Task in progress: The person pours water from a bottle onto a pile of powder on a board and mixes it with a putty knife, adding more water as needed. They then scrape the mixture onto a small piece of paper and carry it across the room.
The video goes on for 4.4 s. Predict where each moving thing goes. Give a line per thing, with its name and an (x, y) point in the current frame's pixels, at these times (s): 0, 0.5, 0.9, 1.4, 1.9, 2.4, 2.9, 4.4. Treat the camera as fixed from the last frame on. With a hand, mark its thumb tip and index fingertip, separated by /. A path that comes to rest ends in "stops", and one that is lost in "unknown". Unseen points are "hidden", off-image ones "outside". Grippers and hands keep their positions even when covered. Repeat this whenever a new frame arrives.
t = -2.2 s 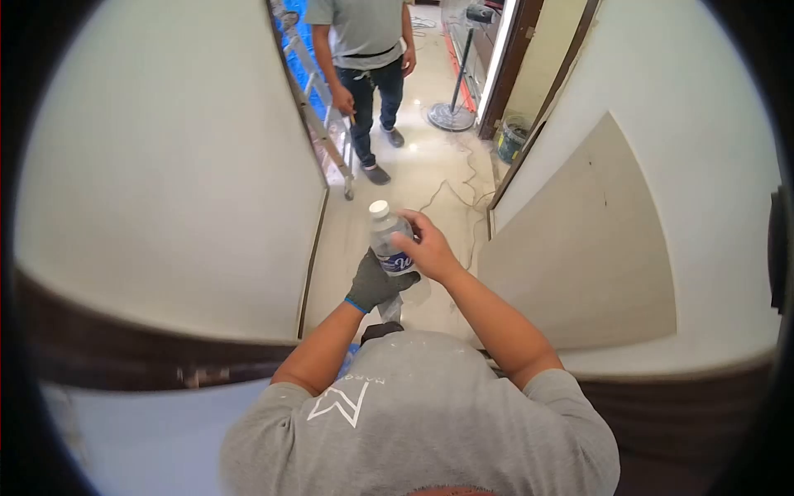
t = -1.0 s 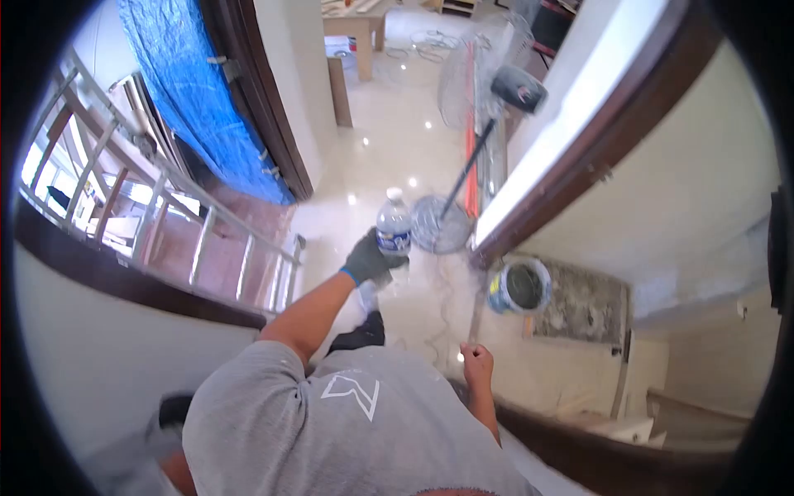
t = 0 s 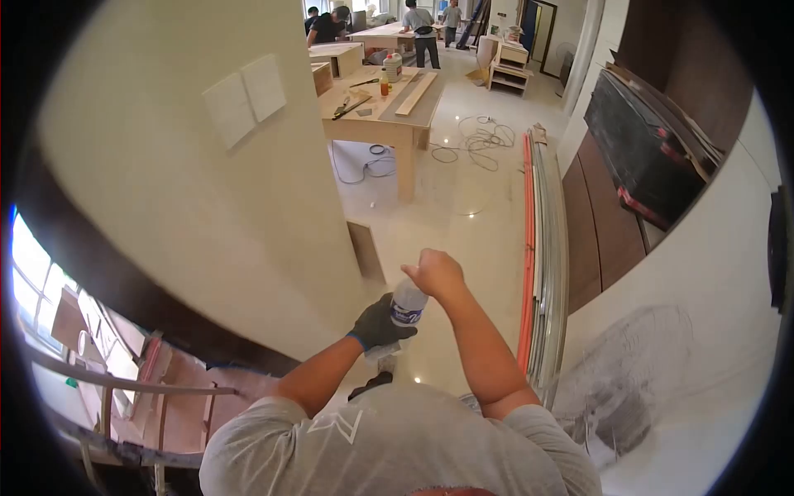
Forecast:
clear plastic water bottle with blue label: (406, 308) (479, 191) (493, 126) (511, 91) (515, 71) (522, 59) (532, 52) (533, 35)
small white bottle cap: (496, 297) (496, 159) hidden hidden hidden hidden hidden (562, 57)
flat rectangular metal scraper blade: (378, 351) (451, 209) (477, 143) (497, 100) (506, 80) (514, 64) hidden (535, 39)
left hand: (415, 328)/(400, 297) (474, 208)/(477, 195) (493, 140)/(492, 133) (509, 100)/(511, 98) (516, 79)/(513, 77) (522, 64)/(521, 63) (532, 57)/(530, 56) (536, 37)/(531, 35)
right hand: (406, 266)/(427, 264) (489, 170)/(499, 181) (499, 109)/(507, 114) (517, 81)/(519, 82) (517, 63)/(518, 63) (524, 54)/(526, 55) (535, 48)/(533, 48) (562, 61)/(562, 61)

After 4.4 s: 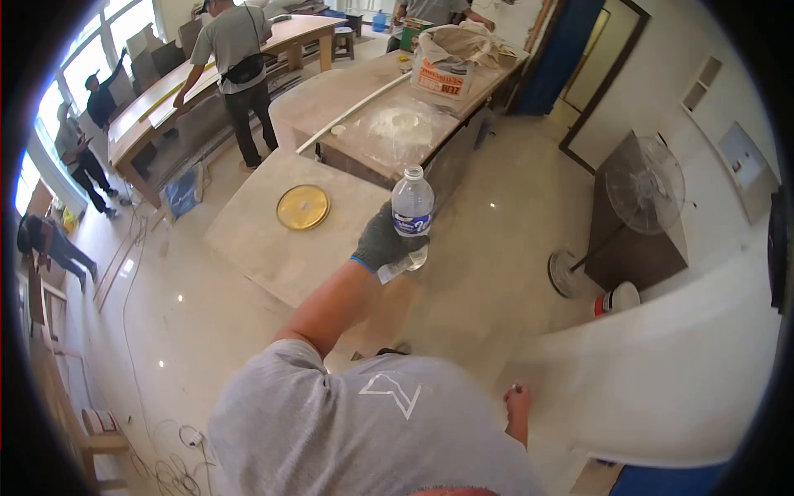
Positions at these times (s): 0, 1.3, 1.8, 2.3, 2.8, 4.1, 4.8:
clear plastic water bottle with blue label: (412, 217) (419, 139) (430, 130) (426, 130) (425, 93) (412, 64) (412, 71)
small white bottle cap: (516, 388) (482, 135) (438, 101) stops
flat rectangular metal scraper blade: (393, 269) (418, 155) (438, 143) (430, 145) (439, 115) (384, 144) (380, 136)
left hand: (422, 239)/(405, 204) (434, 144)/(416, 140) (447, 134)/(428, 133) (442, 135)/(425, 132) (444, 107)/(421, 93) (381, 137)/(372, 144) (383, 133)/(369, 135)
right hand: (511, 389)/(514, 385) (484, 137)/(479, 132) (441, 101)/(438, 95) (446, 125)/(435, 130) (430, 89)/(419, 88) (407, 67)/(416, 56) (440, 98)/(440, 90)

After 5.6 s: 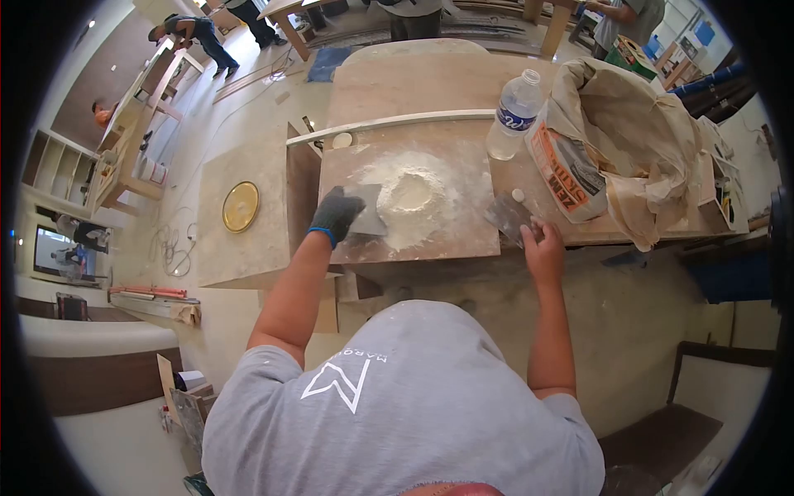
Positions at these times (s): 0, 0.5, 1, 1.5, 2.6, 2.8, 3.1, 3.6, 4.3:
small white bottle cap: (517, 195) (517, 195) (519, 196) hidden hidden hidden (544, 167) (503, 239) (394, 221)
flat rectangular metal scraper blade: (362, 210) (363, 194) (346, 177) (343, 202) hidden hidden hidden (333, 208) (314, 194)
left hand: (357, 211)/(357, 202) (353, 185)/(351, 182) (347, 171)/(351, 166) (342, 196)/(321, 180) (537, 114)/(522, 81) (541, 117)/(525, 81) (522, 163)/(526, 142) (484, 246)/(488, 234) (330, 200)/(319, 183)
right hand: (524, 229)/(534, 222) (489, 238)/(499, 226) (522, 201)/(530, 197) (519, 183)/(524, 178) (535, 79)/(528, 73) (542, 66)/(548, 58) (554, 176)/(556, 178) (499, 241)/(501, 243) (387, 225)/(389, 213)

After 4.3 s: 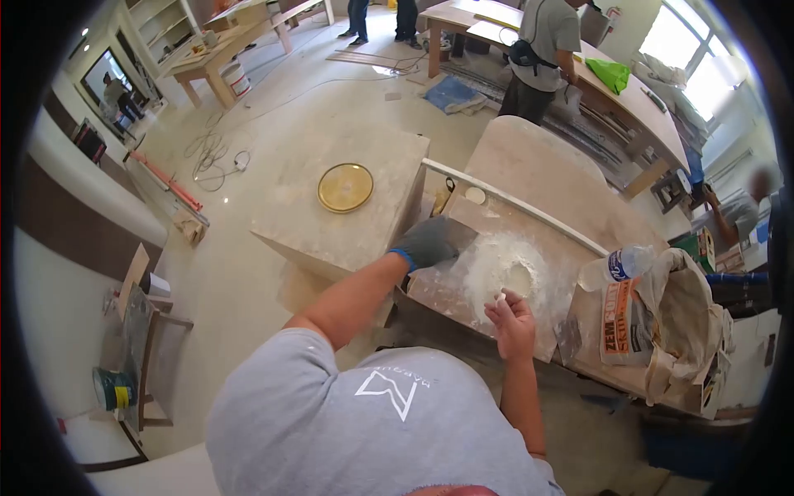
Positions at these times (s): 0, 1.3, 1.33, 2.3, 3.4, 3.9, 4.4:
small white bottle cap: (502, 298) (500, 285) (499, 285) (498, 282) (494, 282) (498, 282) (500, 282)
flat rectangular metal scraper blade: (455, 237) (478, 289) stops
left hand: (457, 247)/(450, 223) (463, 301)/(482, 284) (463, 301)/(482, 284) (459, 301)/(473, 288) (455, 296)/(473, 285) (468, 297)/(479, 283) (471, 298)/(482, 284)
right hand: (502, 301)/(503, 290) (514, 283)/(495, 275) (513, 283)/(495, 275) (505, 281)/(495, 273) (504, 277)/(490, 274) (510, 282)/(501, 272) (510, 282)/(502, 275)

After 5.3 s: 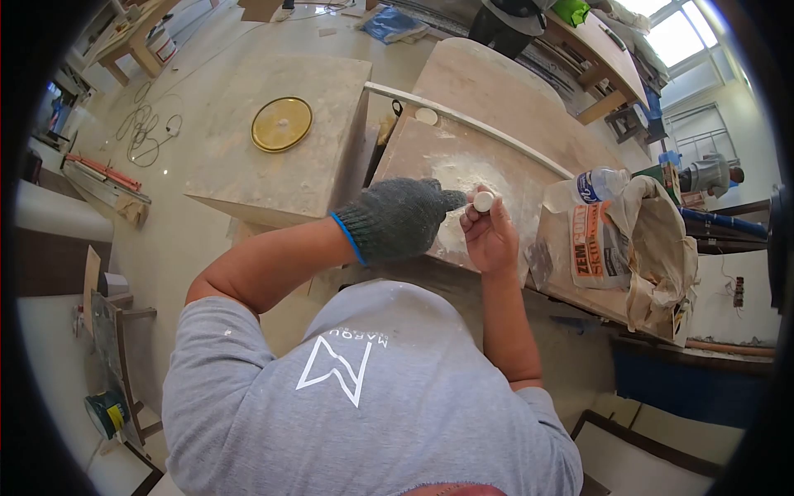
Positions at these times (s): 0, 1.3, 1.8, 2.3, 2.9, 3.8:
small white bottle cap: (483, 201) (483, 207) (483, 201) (495, 204) (499, 221) (503, 220)
flat rectangular metal scraper blade: (457, 200) (462, 218) (443, 219) (467, 203) (477, 220) (459, 235)
left hand: (433, 220)/(459, 199) (440, 229)/(473, 208) (450, 207)/(456, 202) (466, 208)/(476, 203) (470, 226)/(481, 220) (465, 228)/(463, 220)
right hand: (501, 199)/(481, 188) (488, 214)/(485, 196) (484, 211)/(486, 196) (507, 209)/(490, 192) (510, 227)/(494, 207) (509, 227)/(498, 212)

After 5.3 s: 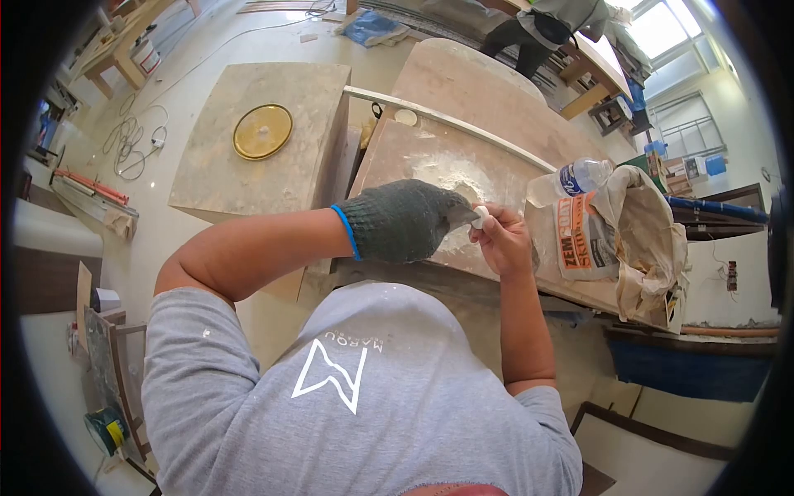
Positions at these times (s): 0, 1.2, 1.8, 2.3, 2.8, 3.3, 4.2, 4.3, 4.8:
small white bottle cap: (479, 216) (575, 182) (611, 163) (609, 168) (607, 166) (604, 161) (604, 165) (605, 164) (598, 152)
flat rectangular metal scraper blade: (457, 216) (394, 174) (390, 179) (417, 166) stops
left hand: (446, 229)/(469, 214) (393, 174)/(385, 145) (395, 168)/(382, 161) (428, 160)/(407, 142) (434, 162)/(413, 146) (433, 164)/(409, 141) stops
right hand: (490, 220)/(479, 210) (567, 188)/(578, 178) (606, 166)/(615, 169) (604, 176)/(612, 168) (603, 159)/(606, 162) (600, 155)/(608, 157) (599, 154)/(605, 164) (597, 153)/(605, 164) (551, 182)/(576, 175)

